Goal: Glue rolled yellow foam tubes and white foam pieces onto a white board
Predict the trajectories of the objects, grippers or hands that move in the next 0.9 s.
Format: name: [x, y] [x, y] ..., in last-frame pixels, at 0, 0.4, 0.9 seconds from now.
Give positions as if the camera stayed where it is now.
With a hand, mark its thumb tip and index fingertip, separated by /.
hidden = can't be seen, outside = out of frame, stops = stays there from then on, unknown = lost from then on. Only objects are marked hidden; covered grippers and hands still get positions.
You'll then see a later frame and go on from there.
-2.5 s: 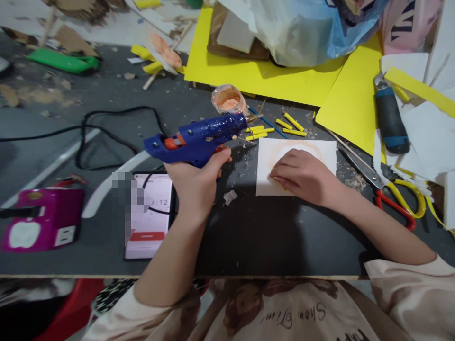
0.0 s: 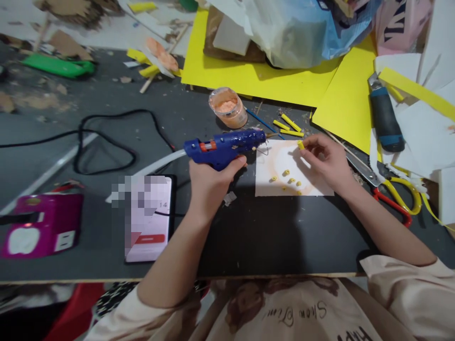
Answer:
blue hot glue gun: [222, 149] [232, 155] [236, 157]
rolled yellow foam tube: [301, 145] [294, 155] [294, 155]
right hand: [297, 150]/[301, 151] [292, 157]/[294, 158] [291, 158]/[294, 160]

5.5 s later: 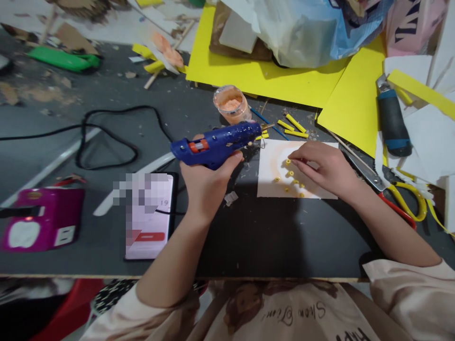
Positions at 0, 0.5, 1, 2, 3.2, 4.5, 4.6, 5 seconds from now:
blue hot glue gun: hidden hidden [219, 144] [225, 146] [233, 156] [198, 141] [198, 141] [194, 139]
rolled yellow foam tube: [285, 125] [285, 125] [285, 125] [302, 133] [298, 151] [279, 153] [273, 158] [274, 162]
right hand: [294, 160]/[287, 164] [291, 162]/[286, 165] [299, 136]/[297, 142] [303, 137]/[300, 134] [299, 153]/[297, 155] [274, 152]/[276, 156] [273, 158]/[271, 162] [278, 158]/[273, 163]

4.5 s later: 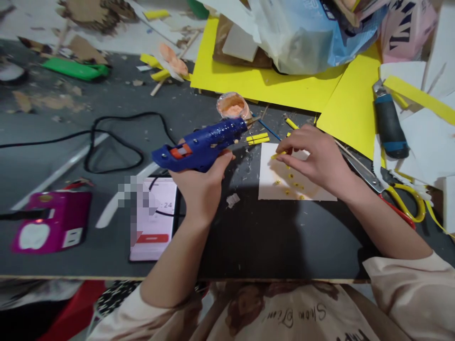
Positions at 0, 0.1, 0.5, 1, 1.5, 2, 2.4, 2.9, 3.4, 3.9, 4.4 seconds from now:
blue hot glue gun: [202, 146] [202, 146] [198, 143] [198, 143] [196, 143] [197, 143] [198, 144] [198, 144] [206, 145] [203, 143] [224, 149]
rolled yellow foam tube: [279, 156] [273, 161] [275, 165] [273, 168] stops
rolled yellow foam tube: [257, 136] [257, 136] [257, 136] [257, 136] [257, 136] [257, 136] [257, 136] [257, 136] [257, 136] [257, 138] [302, 138]
left hand: [228, 151]/[218, 156] [228, 152]/[220, 156] [226, 149]/[215, 156] [227, 150]/[217, 156] [226, 150]/[214, 154] [226, 150]/[215, 156] [226, 150]/[214, 156] [225, 150]/[214, 156] [230, 150]/[222, 154] [230, 149]/[221, 154] [246, 156]/[236, 158]
right hand: [274, 155]/[276, 160] [273, 161]/[272, 165] [278, 161]/[273, 166] [274, 164]/[271, 170] [276, 165]/[270, 171] [275, 167]/[272, 175] [290, 156]/[288, 161] [285, 159]/[280, 164] [299, 128]/[298, 135] [263, 137]/[262, 137] [305, 141]/[300, 141]

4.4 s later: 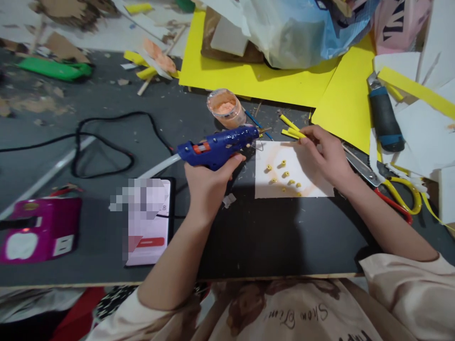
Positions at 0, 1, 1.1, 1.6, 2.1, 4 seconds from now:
blue hot glue gun: [217, 148] [233, 157] [232, 158] [234, 159] [234, 159] [215, 149]
rolled yellow foam tube: [296, 134] [293, 150] [293, 150] [294, 151] [294, 151] [292, 157]
left hand: [241, 154]/[230, 157] [248, 163]/[236, 168] [247, 164]/[235, 171] [246, 166]/[238, 172] [246, 167]/[237, 171] [236, 154]/[226, 157]
right hand: [300, 136]/[295, 137] [294, 155]/[290, 154] [293, 154]/[290, 154] [294, 154]/[289, 157] [294, 155]/[290, 155] [300, 154]/[297, 157]

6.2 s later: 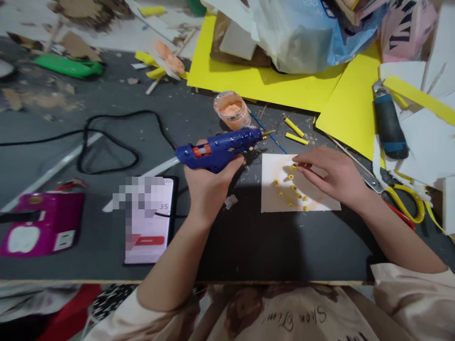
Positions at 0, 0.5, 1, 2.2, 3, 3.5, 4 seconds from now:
blue hot glue gun: [219, 150] [218, 150] [215, 148] [226, 156] [235, 160] [235, 159] hidden
rolled yellow foam tube: [261, 138] [261, 138] [261, 138] [301, 150] [298, 154] [298, 155] [292, 153]
left hand: [241, 155]/[230, 157] [241, 155]/[229, 157] [240, 153]/[225, 156] [244, 162]/[235, 166] [248, 167]/[240, 170] [248, 167]/[237, 171] unknown
right hand: [298, 168]/[291, 166] [298, 169]/[289, 169] [304, 161]/[297, 154] [303, 156]/[300, 155] [300, 159]/[296, 160] [301, 159]/[296, 159] [302, 152]/[294, 151]

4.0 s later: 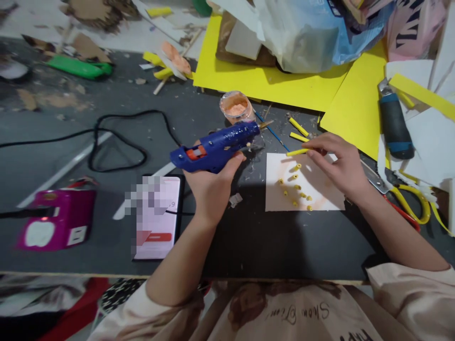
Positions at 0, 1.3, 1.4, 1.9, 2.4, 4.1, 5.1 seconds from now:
blue hot glue gun: hidden [205, 145] [205, 145] [206, 145] [207, 145] [237, 151] [238, 153]
rolled yellow foam tube: [297, 152] [283, 165] [284, 165] [282, 166] [282, 166] [281, 173] [281, 173]
rolled yellow foam tube: [300, 137] [300, 137] [300, 137] [300, 137] [300, 137] [303, 140] [301, 148]
right hand: [307, 151]/[299, 151] [290, 161]/[288, 170] [290, 161]/[288, 170] [289, 162]/[284, 169] [287, 162]/[283, 170] [307, 146]/[302, 143] [303, 153]/[300, 152]

